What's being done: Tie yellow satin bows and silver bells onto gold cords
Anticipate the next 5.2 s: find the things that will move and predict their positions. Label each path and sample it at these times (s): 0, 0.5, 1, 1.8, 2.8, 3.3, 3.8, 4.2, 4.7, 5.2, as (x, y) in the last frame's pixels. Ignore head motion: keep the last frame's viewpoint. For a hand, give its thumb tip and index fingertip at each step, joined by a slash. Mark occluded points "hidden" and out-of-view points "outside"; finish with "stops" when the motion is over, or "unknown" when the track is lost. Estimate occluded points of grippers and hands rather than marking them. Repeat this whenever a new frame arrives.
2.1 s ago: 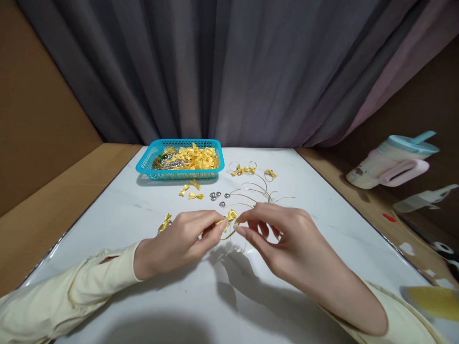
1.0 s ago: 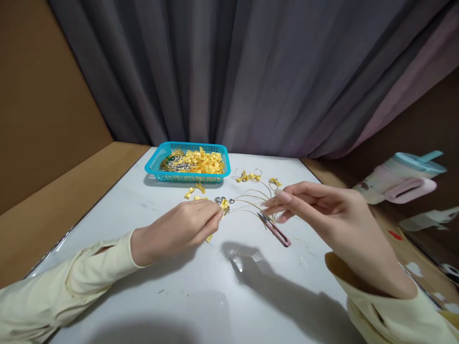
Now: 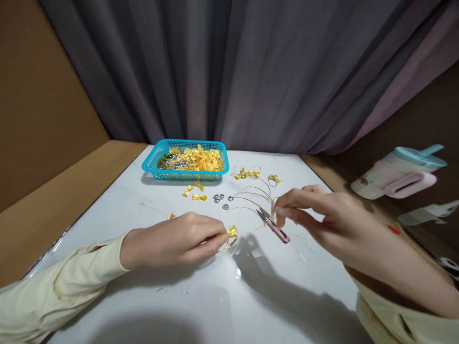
yellow satin bow with silver bell: (232, 233) (234, 238) (235, 243) (232, 213) (229, 210) (225, 199) (216, 187) (214, 187) (213, 187) (225, 206)
thin gold cord: (247, 234) (240, 247) (242, 248) (233, 225) (232, 227) (229, 233) (219, 254) (221, 247) (229, 232) (232, 231)
left hand: (224, 239)/(216, 254) (226, 245)/(216, 259) (226, 248)/(215, 263) (224, 228)/(224, 237) (222, 226)/(225, 230) (214, 214)/(220, 220) (211, 195)/(211, 204) (210, 192)/(211, 202) (211, 186)/(209, 200) (219, 202)/(217, 223)
right hand: (282, 210)/(282, 224) (259, 223)/(251, 236) (256, 229)/(245, 238) (246, 210)/(244, 216) (257, 241)/(246, 251) (283, 276)/(274, 294) (268, 337)/outside outside (283, 293)/(268, 264) (248, 222)/(254, 235)

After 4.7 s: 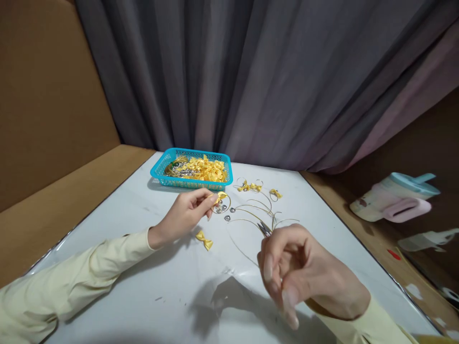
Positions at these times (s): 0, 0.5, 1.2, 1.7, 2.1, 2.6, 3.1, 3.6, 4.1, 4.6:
yellow satin bow with silver bell: (220, 198) (232, 216) (232, 224) (233, 227) (233, 228) (233, 240) (236, 246) (236, 242) (234, 240) (233, 239)
thin gold cord: (235, 241) (237, 240) (231, 242) (230, 243) (228, 243) (229, 255) (228, 266) (227, 266) (226, 260) (230, 258)
left hand: (219, 197)/(215, 210) (226, 212)/(223, 231) (229, 219)/(224, 237) (227, 220)/(218, 236) (228, 223)/(213, 239) (229, 234)/(217, 250) (236, 239)/(224, 260) (233, 241)/(225, 260) (233, 234)/(225, 253) (230, 240)/(225, 255)
right hand: (285, 297)/(272, 271) (253, 233)/(258, 245) (254, 241)/(246, 247) (254, 242)/(244, 245) (252, 244)/(241, 245) (259, 254)/(245, 255) (253, 255)/(251, 276) (250, 254)/(249, 276) (249, 250)/(242, 260) (247, 248)/(239, 258)

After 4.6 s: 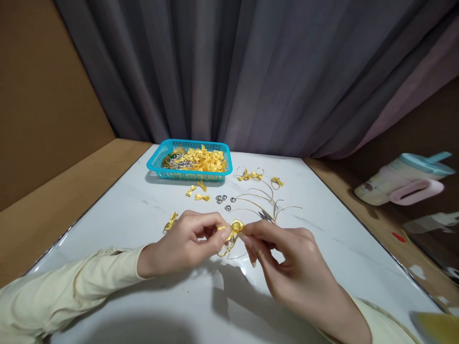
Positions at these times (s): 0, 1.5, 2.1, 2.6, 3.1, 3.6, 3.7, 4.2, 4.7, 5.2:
yellow satin bow with silver bell: (233, 230) (240, 244) (238, 250) (242, 241) (238, 241) (235, 250) (235, 251) (234, 252) (235, 256) (235, 264)
thin gold cord: (230, 250) (240, 265) (239, 273) (244, 264) (240, 265) (237, 272) (238, 273) (235, 272) (238, 276) (237, 279)
left hand: (230, 232)/(225, 248) (229, 246)/(228, 259) (230, 244)/(226, 261) (228, 237)/(225, 255) (228, 241)/(233, 253) (232, 244)/(227, 262) (234, 243)/(225, 263) (235, 242)/(227, 263) (235, 249)/(224, 267) (234, 257)/(226, 274)
right hand: (248, 240)/(240, 250) (255, 239)/(246, 238) (246, 245)/(240, 253) (260, 241)/(260, 246) (251, 239)/(247, 251) (242, 252)/(247, 262) (243, 254)/(248, 263) (247, 255)/(250, 266) (252, 258)/(250, 266) (254, 262)/(248, 270)

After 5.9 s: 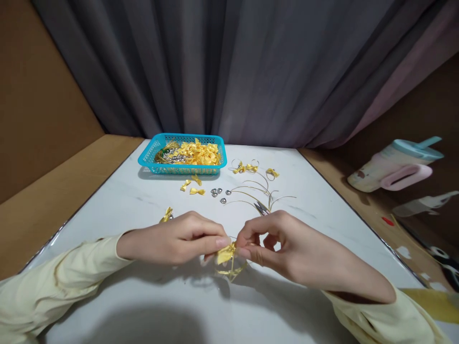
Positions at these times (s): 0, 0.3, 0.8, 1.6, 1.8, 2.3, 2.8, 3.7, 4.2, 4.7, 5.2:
yellow satin bow with silver bell: (227, 253) (227, 244) (214, 235) (213, 235) (213, 236) (213, 234) (213, 238) (215, 243) (219, 238) (211, 229) (209, 231)
thin gold cord: (231, 270) (231, 260) (211, 249) (213, 246) (211, 251) (207, 264) (206, 268) (203, 281) (211, 248) (237, 262) (242, 221)
left hand: (228, 242)/(212, 264) (227, 234)/(212, 251) (210, 231)/(208, 242) (208, 230)/(204, 244) (208, 228)/(203, 243) (210, 226)/(202, 243) (210, 230)/(199, 244) (208, 238)/(202, 251) (210, 239)/(212, 248) (204, 227)/(204, 234) (204, 219)/(195, 236)
right hand: (240, 247)/(237, 258) (246, 246)/(236, 253) (239, 227)/(238, 229) (225, 242)/(226, 246) (221, 245)/(226, 253) (223, 241)/(227, 232) (230, 236)/(226, 230) (230, 236)/(235, 234) (202, 253)/(210, 274) (242, 266)/(248, 270) (251, 224)/(256, 235)

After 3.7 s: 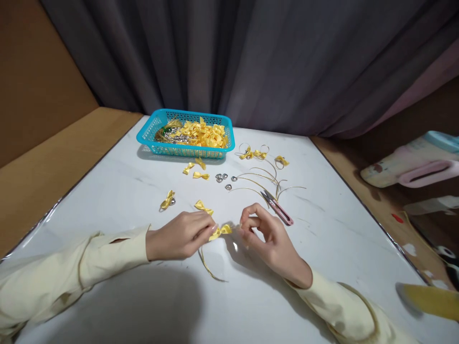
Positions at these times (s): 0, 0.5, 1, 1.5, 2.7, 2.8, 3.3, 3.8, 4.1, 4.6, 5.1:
yellow satin bow with silver bell: (221, 231) (228, 228) (218, 218) (217, 220) (221, 240) (224, 238) (217, 238) (213, 241) stops
thin gold cord: (209, 269) (218, 238) (247, 254) (254, 211) (239, 211) (239, 210) (238, 211) (237, 213) stops
left hand: (214, 226)/(207, 238) (217, 228)/(219, 237) (211, 215)/(210, 222) (213, 207)/(202, 224) (204, 228)/(209, 241) (206, 227)/(210, 240) (222, 221)/(230, 219) (221, 226)/(218, 243) (218, 228)/(217, 242) (216, 229)/(214, 240) (214, 227)/(214, 237)
right hand: (239, 226)/(244, 224) (210, 243)/(217, 264) (253, 260)/(260, 264) (262, 215)/(268, 226) (224, 250)/(242, 261) (222, 243)/(245, 267) (218, 244)/(226, 266) (217, 252)/(232, 271) (218, 254)/(244, 270) (216, 251)/(234, 270) (214, 251)/(224, 271)

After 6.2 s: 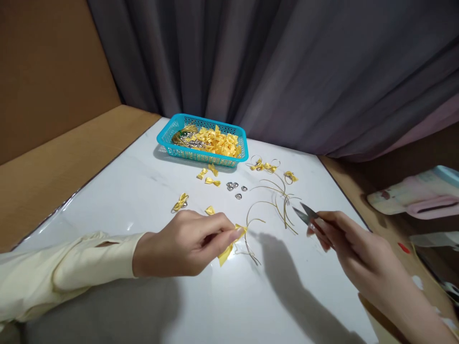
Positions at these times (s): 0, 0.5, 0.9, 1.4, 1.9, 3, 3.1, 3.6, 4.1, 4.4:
yellow satin bow with silver bell: (229, 246) (229, 246) (228, 246) (228, 247) (228, 247) (228, 243) (228, 242) (229, 237) (239, 228) (241, 227)
thin gold cord: (247, 244) (248, 249) (245, 251) (244, 252) (243, 253) (242, 252) (242, 251) (244, 251) (252, 251) (253, 251)
pink-handled thread snips: (316, 223) (264, 248) (262, 247) (261, 248) (258, 249) (260, 249) (260, 249) (257, 244) (264, 240) (265, 238)
left hand: (233, 231)/(226, 245) (233, 228)/(225, 245) (232, 228)/(225, 245) (233, 229)/(223, 246) (236, 229)/(221, 246) (238, 224)/(222, 244) (238, 223)/(221, 243) (243, 218)/(226, 240) (240, 228)/(237, 241) (243, 226)/(237, 243)
right hand: (321, 224)/(314, 230) (275, 265)/(258, 238) (272, 260)/(257, 241) (273, 264)/(259, 243) (274, 273)/(252, 245) (261, 257)/(257, 231) (259, 258)/(256, 232) (264, 256)/(251, 235) (264, 249)/(258, 233) (265, 249)/(261, 234)

